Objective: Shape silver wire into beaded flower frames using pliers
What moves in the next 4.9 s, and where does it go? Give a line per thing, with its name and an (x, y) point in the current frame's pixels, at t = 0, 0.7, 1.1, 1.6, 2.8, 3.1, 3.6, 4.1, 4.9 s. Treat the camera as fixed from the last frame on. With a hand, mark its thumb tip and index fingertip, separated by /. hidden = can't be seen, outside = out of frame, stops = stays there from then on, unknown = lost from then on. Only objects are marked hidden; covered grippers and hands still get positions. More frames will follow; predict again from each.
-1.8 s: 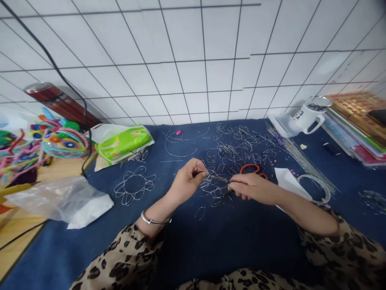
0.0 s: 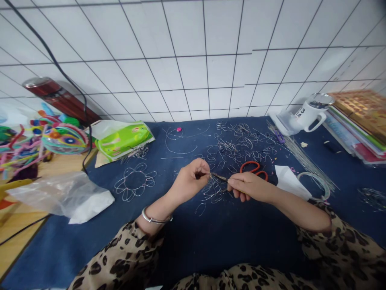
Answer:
yellow-handled pliers: (229, 182) (229, 180) (227, 178) (225, 178) (231, 171) (231, 170) (231, 172) (233, 170) (227, 172)
right hand: (229, 181)/(230, 192) (229, 181)/(234, 190) (228, 181)/(231, 185) (227, 183)/(231, 177) (232, 176)/(232, 174) (233, 172)/(231, 178) (233, 176)/(229, 181) (235, 175)/(233, 174) (228, 178)/(234, 175)

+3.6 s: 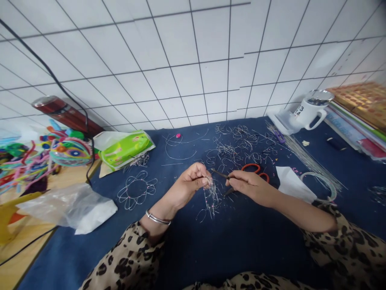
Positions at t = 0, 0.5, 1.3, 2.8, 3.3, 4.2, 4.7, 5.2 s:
yellow-handled pliers: (228, 176) (231, 174) (225, 176) (218, 174) (223, 173) (220, 174) (223, 171) (228, 169)
silver wire flower frame: (212, 196) (214, 195) (215, 188) (214, 185) (214, 179) (214, 181) (215, 181) (214, 184)
left hand: (210, 179)/(205, 176) (210, 180)/(208, 177) (207, 176)/(203, 173) (207, 174)/(203, 171) (204, 171)/(201, 169) (205, 171)/(201, 170) (204, 171)/(205, 169) (205, 173)/(204, 168)
right hand: (230, 181)/(228, 186) (232, 179)/(231, 178) (226, 183)/(232, 179) (227, 177)/(223, 169) (228, 179)/(228, 170) (232, 177)/(221, 170) (232, 174)/(224, 166) (229, 174)/(226, 166)

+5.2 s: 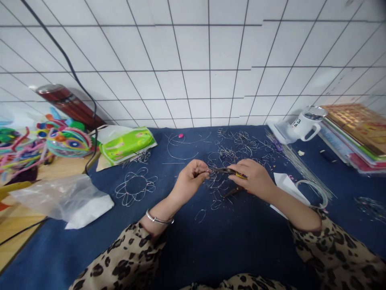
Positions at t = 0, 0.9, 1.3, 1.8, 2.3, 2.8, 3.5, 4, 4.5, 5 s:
yellow-handled pliers: (230, 172) (229, 172) (228, 174) (226, 176) (226, 177) (226, 176) (225, 178) (227, 180) stops
silver wire flower frame: (217, 184) (215, 193) (215, 194) (215, 194) (212, 192) (213, 194) (213, 191) (213, 190) (212, 188) (213, 186)
right hand: (231, 176)/(228, 168) (229, 177)/(225, 172) (227, 179)/(224, 176) (226, 180)/(223, 178) (225, 181)/(222, 181) (225, 181)/(222, 181) (225, 183)/(222, 181) (228, 184)/(225, 178) (228, 184)/(226, 177) (230, 184)/(229, 179)

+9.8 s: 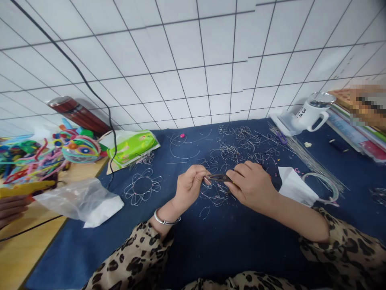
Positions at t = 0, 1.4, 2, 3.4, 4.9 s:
left hand: (204, 173)/(209, 175) (202, 170)/(207, 174) (198, 170)/(200, 175) (203, 170)/(205, 173) (201, 187)/(200, 188)

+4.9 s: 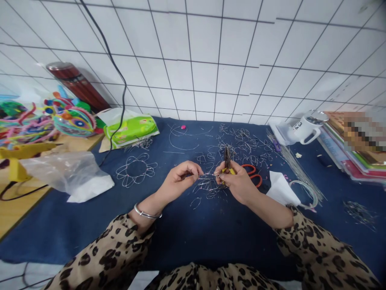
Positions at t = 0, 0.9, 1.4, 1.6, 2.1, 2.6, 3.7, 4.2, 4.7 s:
yellow-handled pliers: (228, 168) (228, 168) (229, 168) (230, 168) (229, 170) (229, 169) (227, 170) (225, 171) (222, 173)
silver wire flower frame: (209, 181) (209, 186) (209, 185) (209, 185) (209, 185) (209, 184) (206, 186) stops
left hand: (198, 176)/(198, 177) (201, 185)/(200, 182) (203, 184)/(203, 176) (203, 182)/(202, 179) (204, 181)/(200, 181) (204, 180)/(205, 178) (204, 181)/(201, 179) stops
right hand: (221, 176)/(220, 169) (221, 180)/(221, 169) (221, 181)/(222, 170) (222, 181)/(223, 170) (220, 180)/(222, 172) (220, 180)/(223, 169) (219, 182)/(221, 172) (219, 181)/(220, 174) (222, 187)/(217, 176)

